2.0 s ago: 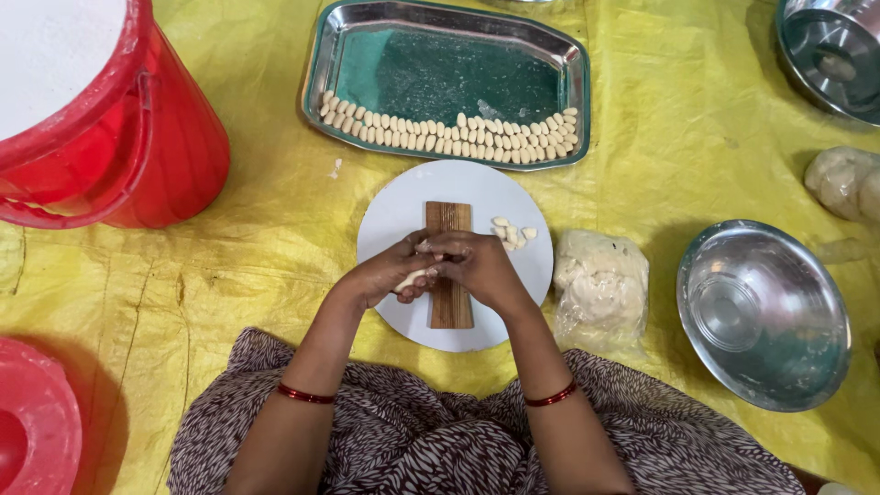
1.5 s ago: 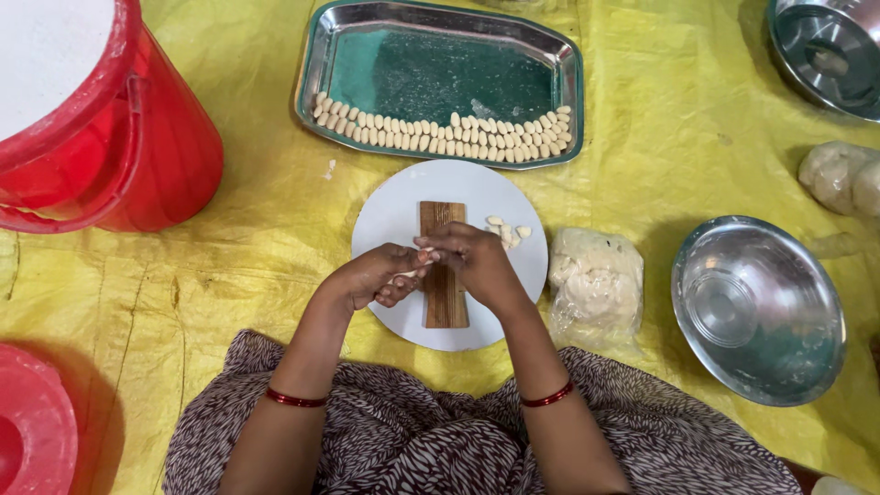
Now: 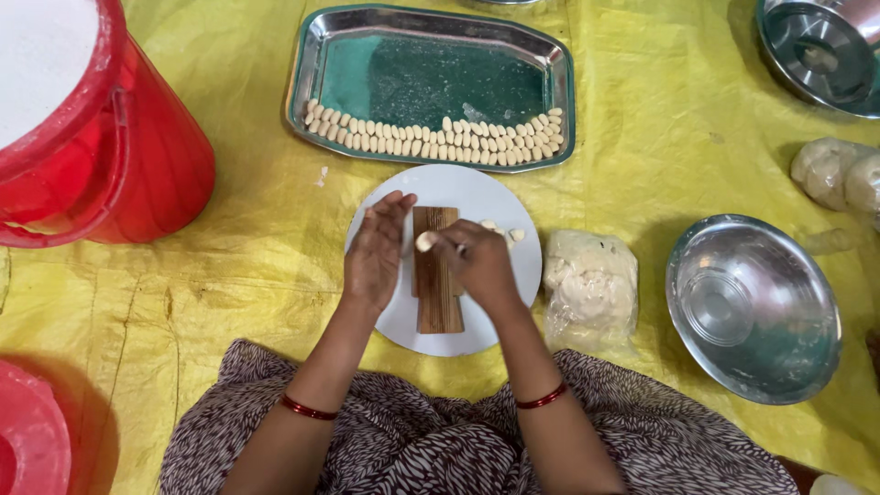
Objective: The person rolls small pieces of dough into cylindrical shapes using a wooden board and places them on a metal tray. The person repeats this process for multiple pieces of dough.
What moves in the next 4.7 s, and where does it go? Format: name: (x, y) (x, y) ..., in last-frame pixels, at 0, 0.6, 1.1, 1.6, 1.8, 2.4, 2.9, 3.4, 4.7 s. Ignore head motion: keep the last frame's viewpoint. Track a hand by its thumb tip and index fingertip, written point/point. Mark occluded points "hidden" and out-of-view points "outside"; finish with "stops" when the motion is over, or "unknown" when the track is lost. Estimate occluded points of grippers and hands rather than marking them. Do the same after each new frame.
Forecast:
thick dough roll: (425, 242) (372, 251) stops
small dough piece: hidden hidden hidden hidden (407, 302) (404, 267) (437, 255) (437, 242) (446, 124)
left hand: (370, 215)/(395, 200) (384, 259)/(436, 223) (371, 259)/(408, 214) (383, 233)/(412, 264) (372, 240)/(433, 236) (347, 215)/(371, 205) (438, 294)/(420, 217) (445, 297)/(422, 226) (442, 304)/(424, 230)
right hand: (436, 242)/(437, 244) (411, 225)/(410, 185) (337, 308)/(362, 224) (370, 307)/(366, 214) (427, 259)/(401, 199) (404, 276)/(405, 259) (438, 259)/(437, 251) (444, 243)/(453, 208) (457, 125)/(453, 116)

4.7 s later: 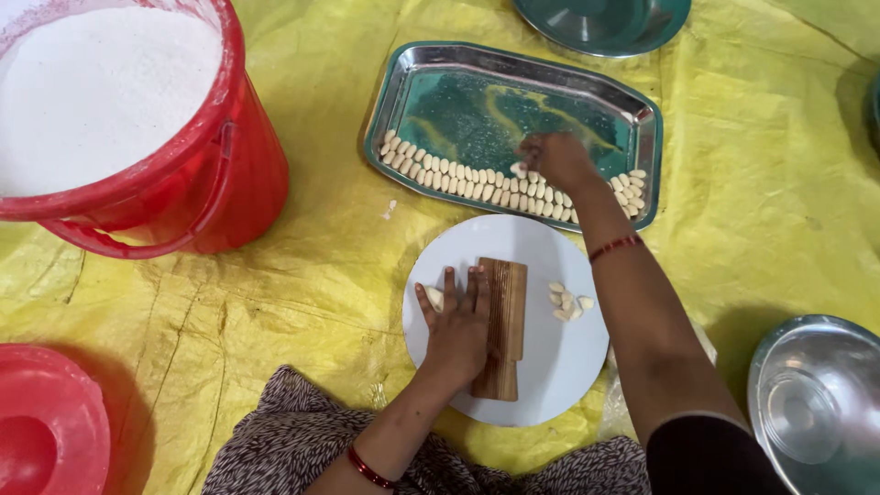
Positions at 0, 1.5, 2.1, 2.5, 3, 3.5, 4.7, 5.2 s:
small dough piece: hidden hidden (581, 292) hidden hidden hidden (453, 333) (439, 322)
left hand: (484, 350)/(477, 271) (486, 350)/(481, 272) (508, 330)/(499, 264) (442, 277)/(490, 253) (458, 278)/(510, 268) (477, 295)/(532, 273) (418, 255)/(502, 248) (383, 245)/(455, 224)
right hand: (523, 166)/(519, 155) (533, 161)/(507, 165) (583, 304)/(581, 284) (421, 338)/(446, 257) (438, 305)/(475, 242) (404, 342)/(439, 261) (473, 312)/(474, 290) (441, 327)/(447, 302)

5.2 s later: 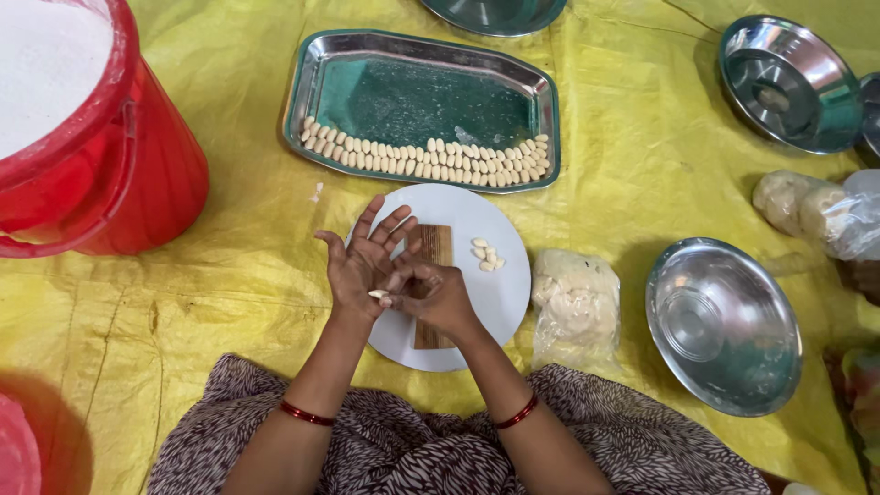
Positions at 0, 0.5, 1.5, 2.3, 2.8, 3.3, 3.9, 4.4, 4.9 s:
small dough piece: (380, 294) (442, 255) (435, 239) (434, 241) (433, 145) (425, 147) stops
small dough piece: hidden hidden hidden hidden hidden hidden hidden (500, 257) (478, 259)
left hand: (316, 229)/(386, 204) (413, 265)/(385, 224) (445, 305)/(418, 224) (441, 318)/(415, 237) (442, 319)/(412, 244) (447, 323)/(416, 247) (441, 317)/(414, 241) (436, 284)/(429, 230) (420, 244)/(426, 227)
right hand: (383, 300)/(386, 276) (446, 256)/(441, 247) (450, 222)/(453, 223) (448, 264)/(446, 245) (444, 160)/(449, 154) (430, 149)/(436, 145) (465, 144)/(472, 142) (502, 280)/(510, 255) (470, 274)/(481, 257)

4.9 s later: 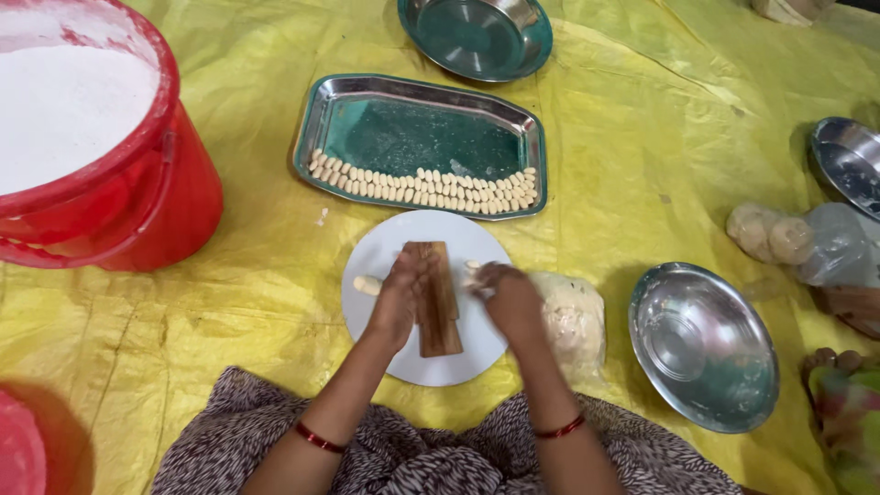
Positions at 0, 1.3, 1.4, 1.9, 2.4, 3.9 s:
left hand: (416, 267)/(422, 251) (440, 330)/(438, 268) (452, 320)/(432, 260) (354, 336)/(379, 253) (390, 288)/(443, 303) (432, 330)/(415, 267)
right hand: (464, 296)/(475, 280) (362, 342)/(400, 256) (359, 344)/(403, 256) (362, 366)/(375, 272) (358, 320)/(358, 281) (454, 279)/(461, 270)

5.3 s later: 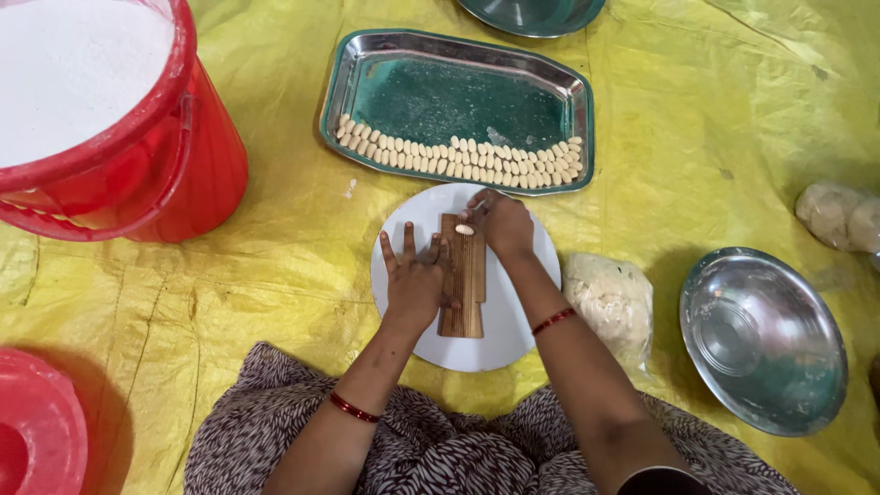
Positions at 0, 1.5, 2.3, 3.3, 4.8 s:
small dough piece: (463, 230) (453, 146) (447, 141) stops
left hand: (455, 311)/(443, 242) (458, 318)/(451, 255) (464, 314)/(452, 248) (452, 241)/(458, 229) (421, 258)/(483, 240)
right hand: (470, 212)/(473, 208) (458, 148)/(455, 145) (497, 172)/(483, 171) (506, 265)/(513, 257) (377, 374)/(364, 274)

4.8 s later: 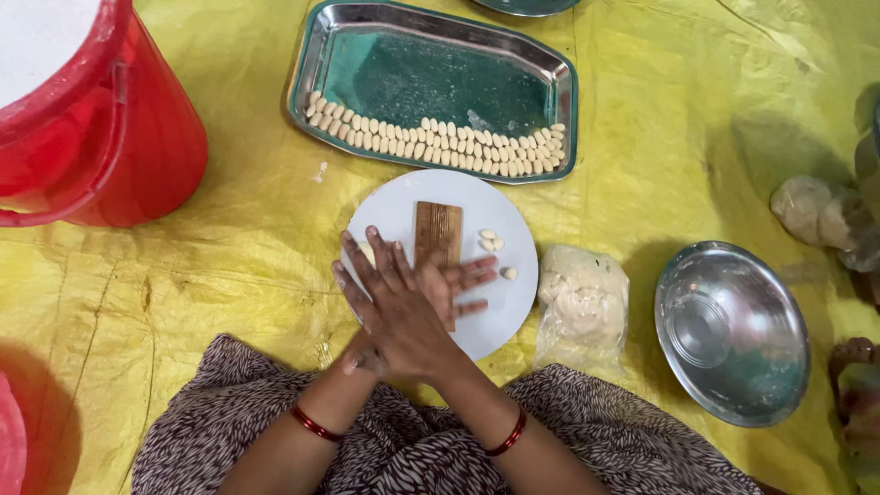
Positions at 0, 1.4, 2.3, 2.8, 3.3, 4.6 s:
small dough piece: hidden (390, 286) (439, 251) (443, 235) (445, 232) (425, 125)
left hand: (395, 248)/(461, 229) (345, 218)/(411, 196) (423, 298)/(415, 242) (430, 308)/(417, 242) (434, 310)/(418, 244) (444, 315)/(426, 254)
right hand: (346, 369)/(335, 264) (397, 304)/(395, 274) (440, 255)/(440, 234) (439, 229)/(454, 195) (442, 245)/(453, 229) (468, 129)/(478, 125)

